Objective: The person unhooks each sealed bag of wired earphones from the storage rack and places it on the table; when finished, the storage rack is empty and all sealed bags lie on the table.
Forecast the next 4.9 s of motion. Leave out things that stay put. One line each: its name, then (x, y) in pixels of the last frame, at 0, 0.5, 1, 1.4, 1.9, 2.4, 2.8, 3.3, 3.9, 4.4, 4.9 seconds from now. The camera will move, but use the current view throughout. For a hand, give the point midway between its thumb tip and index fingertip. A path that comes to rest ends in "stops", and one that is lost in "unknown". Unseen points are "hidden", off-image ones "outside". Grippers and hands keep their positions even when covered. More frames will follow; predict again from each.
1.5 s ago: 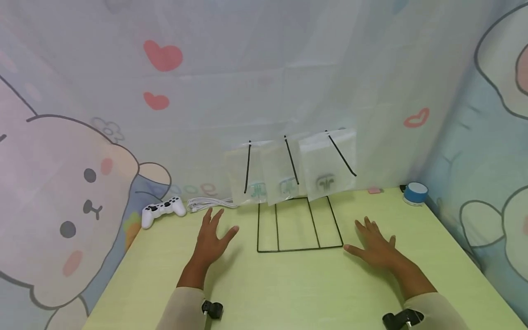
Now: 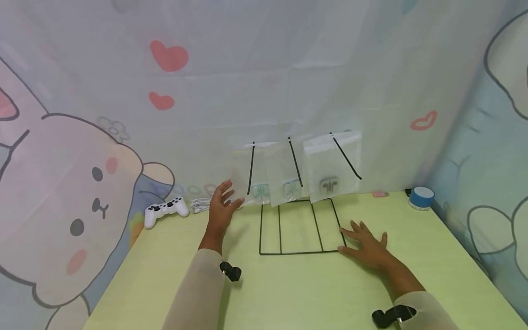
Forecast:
sealed bag with teal earphones: (251, 175) (251, 175) (253, 176) (252, 176) (251, 181) (249, 188) (248, 193) (247, 200) (246, 210) (242, 217) (244, 224)
left hand: (237, 188) (242, 184) (251, 186) (255, 185) (252, 186) (249, 193) (247, 195) (244, 201) (241, 209) (236, 214) (236, 223)

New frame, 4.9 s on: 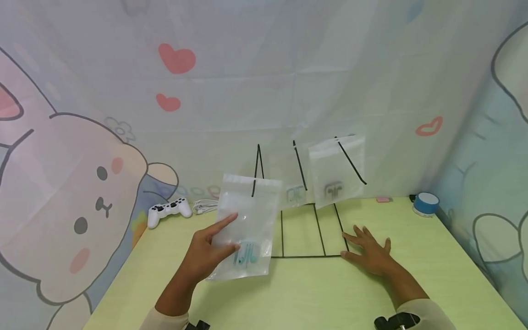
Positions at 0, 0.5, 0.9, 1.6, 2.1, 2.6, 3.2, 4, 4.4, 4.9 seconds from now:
sealed bag with teal earphones: (247, 227) (248, 231) (249, 235) (254, 240) (249, 243) (242, 238) (231, 237) (233, 237) (232, 240) (232, 243)
left hand: (238, 226) (240, 239) (240, 240) (240, 247) (237, 241) (233, 233) (226, 228) (228, 228) (228, 231) (227, 234)

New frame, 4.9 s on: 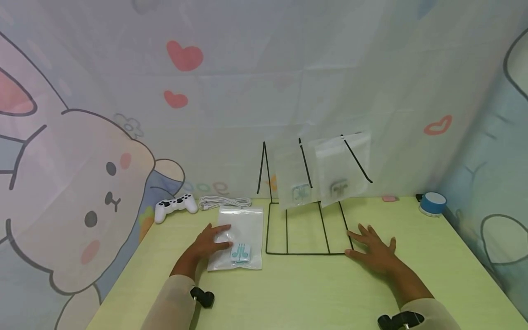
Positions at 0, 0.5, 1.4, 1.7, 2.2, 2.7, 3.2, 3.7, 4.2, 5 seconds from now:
sealed bag with light blue earphones: (296, 173) (296, 173) (296, 173) (296, 173) (296, 173) (296, 173) (296, 173) (296, 174) (297, 177) (298, 187)
left hand: (231, 231) (232, 231) (243, 222) (251, 215) (268, 208) (281, 198) (285, 188) (291, 189) (295, 187) (293, 191)

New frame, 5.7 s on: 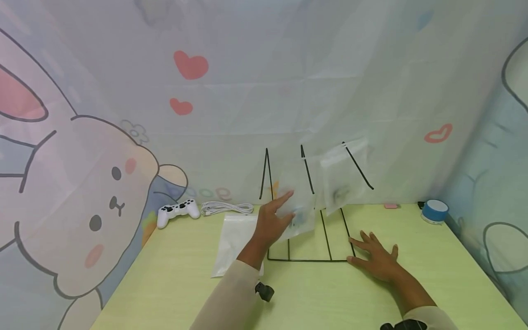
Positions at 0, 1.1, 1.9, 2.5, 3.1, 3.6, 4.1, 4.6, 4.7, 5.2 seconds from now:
sealed bag with light blue earphones: (297, 199) (295, 215) (300, 226) (305, 233) (304, 239) (295, 243) (277, 242) (251, 237) (246, 238) (228, 238)
left hand: (290, 200) (288, 215) (290, 226) (292, 234) (288, 241) (284, 240) (267, 236) (243, 230) (239, 230) (222, 231)

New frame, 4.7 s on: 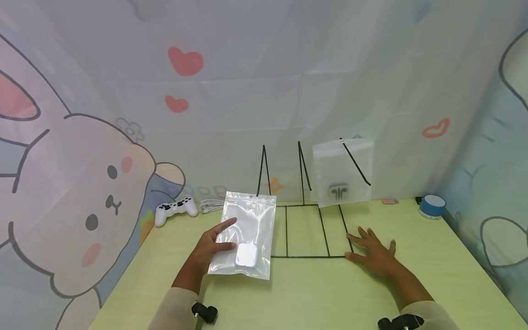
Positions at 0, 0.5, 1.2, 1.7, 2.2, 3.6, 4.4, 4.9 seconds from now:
sealed bag with light blue earphones: (244, 236) (226, 236) (207, 238) (204, 241) (203, 243) (207, 247) stops
left hand: (237, 228) (220, 229) (202, 231) (201, 233) (201, 237) (228, 232) (260, 229) (279, 232)

